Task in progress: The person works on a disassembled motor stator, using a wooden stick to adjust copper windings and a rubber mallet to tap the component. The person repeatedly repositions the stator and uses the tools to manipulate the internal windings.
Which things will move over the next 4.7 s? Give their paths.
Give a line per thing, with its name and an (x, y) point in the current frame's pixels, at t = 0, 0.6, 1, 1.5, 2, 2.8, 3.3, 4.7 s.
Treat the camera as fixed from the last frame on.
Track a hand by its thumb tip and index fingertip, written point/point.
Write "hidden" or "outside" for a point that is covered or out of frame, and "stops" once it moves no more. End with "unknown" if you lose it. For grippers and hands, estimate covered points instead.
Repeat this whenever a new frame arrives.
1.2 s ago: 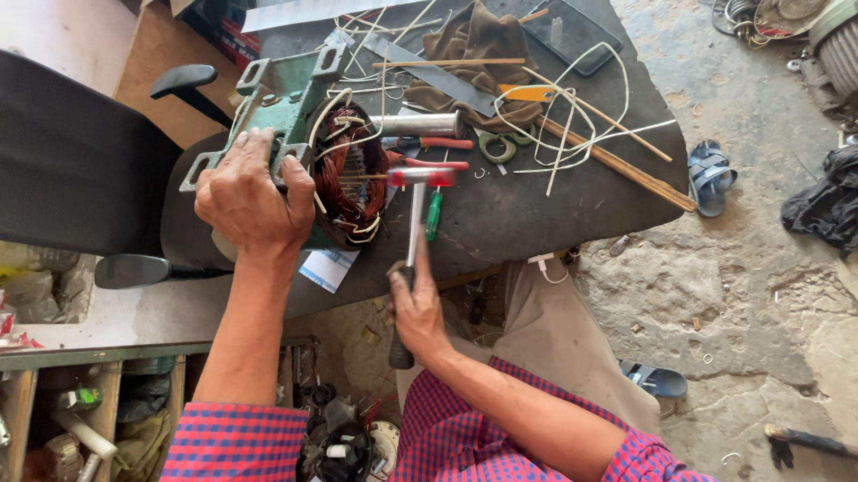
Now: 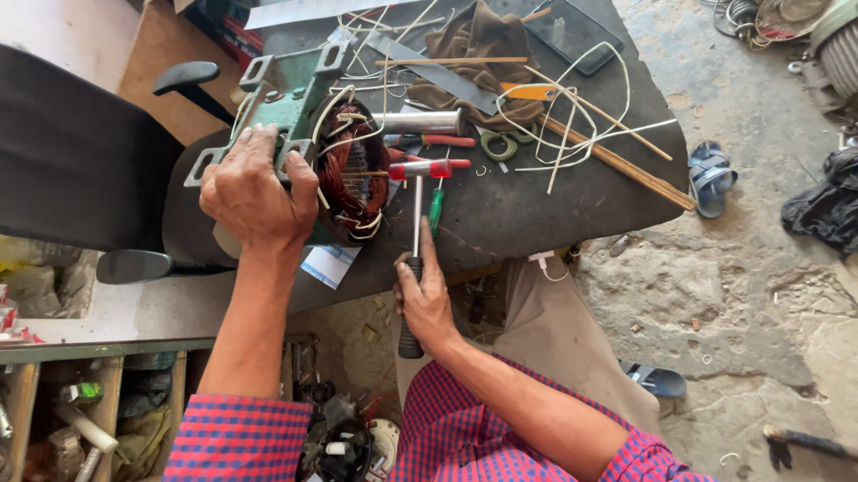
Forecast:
green motor stator with copper windings: (308, 147) (306, 154) (295, 184) (290, 192) (283, 198) (279, 200) (279, 198) (287, 192)
red-headed mallet with black grip: (414, 248) (467, 181) (478, 165) (470, 169) stops
short thin wooden stick: (366, 174) (366, 174) (366, 174) (381, 191) (404, 192) (410, 183) hidden hidden
left hand: (299, 153)/(273, 129) (297, 158)/(269, 127) (285, 167)/(263, 127) (280, 174)/(255, 140) (278, 177)/(249, 145) (275, 176)/(243, 144) (282, 176)/(248, 144) (272, 188)/(247, 150)
right hand: (399, 269)/(430, 221) (461, 230)/(475, 165) (497, 196)/(475, 164) (387, 218)/(369, 199) (401, 192)/(406, 186) (404, 179)/(403, 170) (384, 227)/(361, 222) (394, 214)/(366, 209)

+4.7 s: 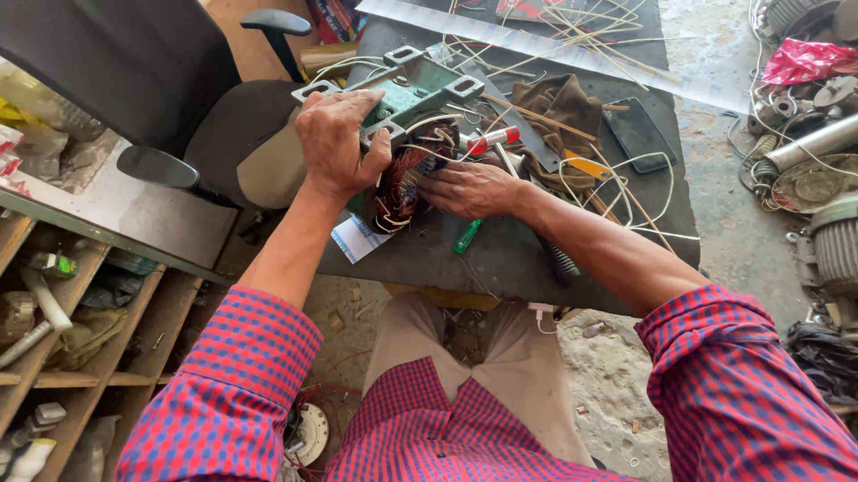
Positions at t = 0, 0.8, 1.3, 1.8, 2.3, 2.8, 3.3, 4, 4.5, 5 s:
green motor stator with copper windings: (395, 141) (387, 140) (362, 145) (353, 145) (357, 144) (360, 141) (376, 151) (399, 145) (393, 141) (389, 149)
left hand: (389, 131)/(380, 92) (391, 132)/(379, 89) (391, 130)/(372, 91) (394, 123)/(375, 94) (399, 120)/(379, 100) (399, 123)/(379, 100) (402, 125)/(389, 83) (416, 189)/(331, 109) (419, 197)/(336, 125) (403, 194)/(341, 102)
right hand: (446, 203)/(425, 189) (434, 189)/(456, 193) (419, 180)/(455, 176) (454, 181)/(475, 187) (447, 175)/(466, 166) (441, 170)/(444, 156) (461, 236)/(468, 238) (503, 229)/(501, 228) (492, 226)/(496, 227) (488, 226)/(493, 224)

